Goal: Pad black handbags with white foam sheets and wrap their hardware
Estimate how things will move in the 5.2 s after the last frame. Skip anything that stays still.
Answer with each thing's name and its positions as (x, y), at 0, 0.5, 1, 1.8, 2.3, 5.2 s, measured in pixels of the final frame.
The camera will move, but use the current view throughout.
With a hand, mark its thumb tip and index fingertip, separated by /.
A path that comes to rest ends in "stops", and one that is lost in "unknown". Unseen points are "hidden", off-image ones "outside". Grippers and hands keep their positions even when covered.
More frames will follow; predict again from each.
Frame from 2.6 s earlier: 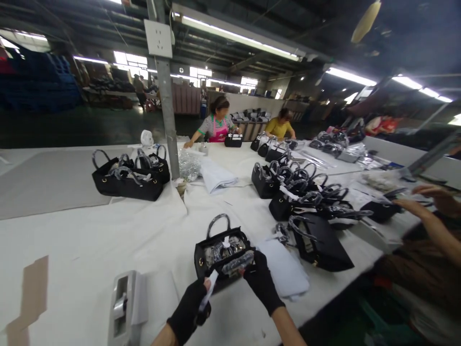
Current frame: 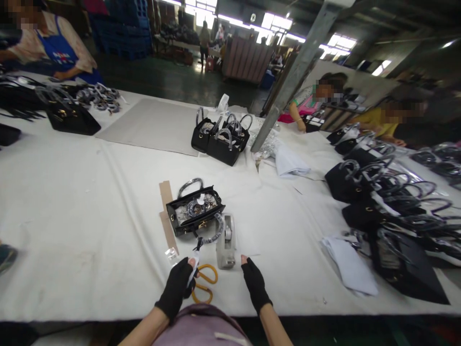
left hand: (194, 259)/(195, 272) (193, 258)/(195, 268) (195, 258)/(196, 267) (193, 260)/(194, 265) (194, 266)/(193, 261) unknown
right hand: (243, 259)/(240, 258) (235, 257)/(234, 262) (234, 271)/(235, 283) (201, 265)/(202, 275) (193, 254)/(199, 266) (233, 239)/(246, 226)

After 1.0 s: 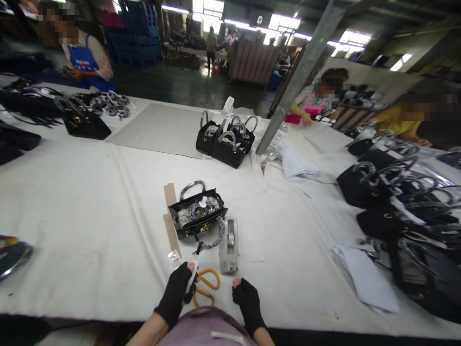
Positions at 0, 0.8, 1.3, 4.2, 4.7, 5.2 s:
grey tape dispenser: (229, 246) (229, 246) (229, 246) (230, 247) (229, 245) (247, 245)
right hand: (235, 277)/(236, 290) (199, 270)/(200, 281) (192, 258)/(197, 271) (234, 243)/(248, 230) (229, 236)/(236, 217) (249, 242)/(255, 227)

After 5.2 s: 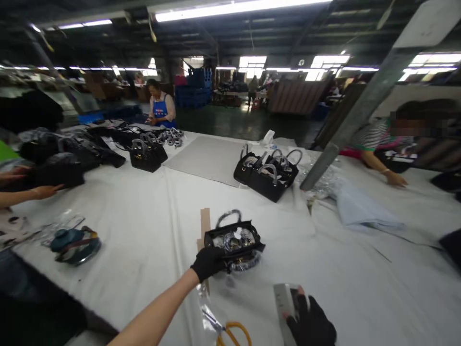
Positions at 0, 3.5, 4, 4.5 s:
black handbag with wrapped handles: (234, 244) (250, 302) (247, 306) (242, 301)
grey tape dispenser: (290, 313) outside stops
white foam sheet: hidden outside (300, 307) (254, 272)
left hand: (227, 264)/(227, 259) (246, 282)/(242, 269) (242, 289)/(240, 275) (210, 266)/(214, 262)
right hand: (292, 308)/(301, 289) outside unknown

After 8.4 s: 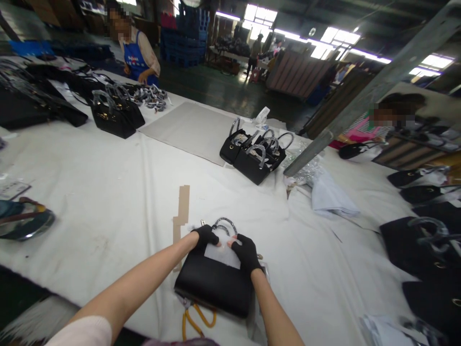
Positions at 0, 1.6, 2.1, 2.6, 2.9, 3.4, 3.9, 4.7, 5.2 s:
white foam sheet: (223, 250) (222, 251) (223, 249) (223, 252) (223, 251) (222, 252) (229, 248) (229, 237) (227, 240)
right hand: (231, 241)/(231, 239) (231, 247)/(233, 241) (231, 245)/(233, 240) (231, 246)/(234, 238) (230, 249)/(233, 237) (230, 248)/(232, 238) (246, 237)/(240, 237) (225, 250)/(223, 246) (241, 239)/(235, 238)

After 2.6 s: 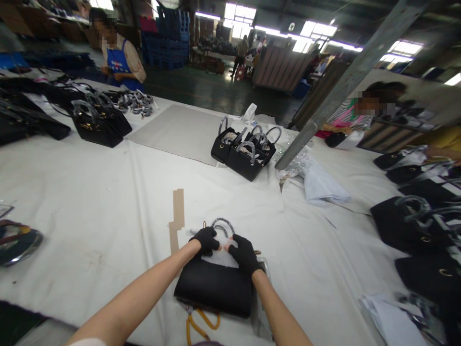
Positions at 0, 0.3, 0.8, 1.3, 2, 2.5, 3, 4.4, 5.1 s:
white foam sheet: (221, 252) (221, 251) (220, 252) (226, 247) (225, 236) (224, 240) (220, 251) (219, 251) (218, 256)
left hand: (219, 248)/(216, 235) (218, 248)/(217, 243) (220, 250)/(218, 247) (219, 247)/(214, 246) (216, 236)/(213, 238) unknown
right hand: (228, 245)/(230, 237) (228, 248)/(229, 236) (228, 247)/(229, 237) (242, 234)/(237, 235) (223, 249)/(221, 246) (237, 237)/(231, 237) (225, 246)/(227, 246) (228, 244)/(229, 251) (227, 251)/(229, 251)

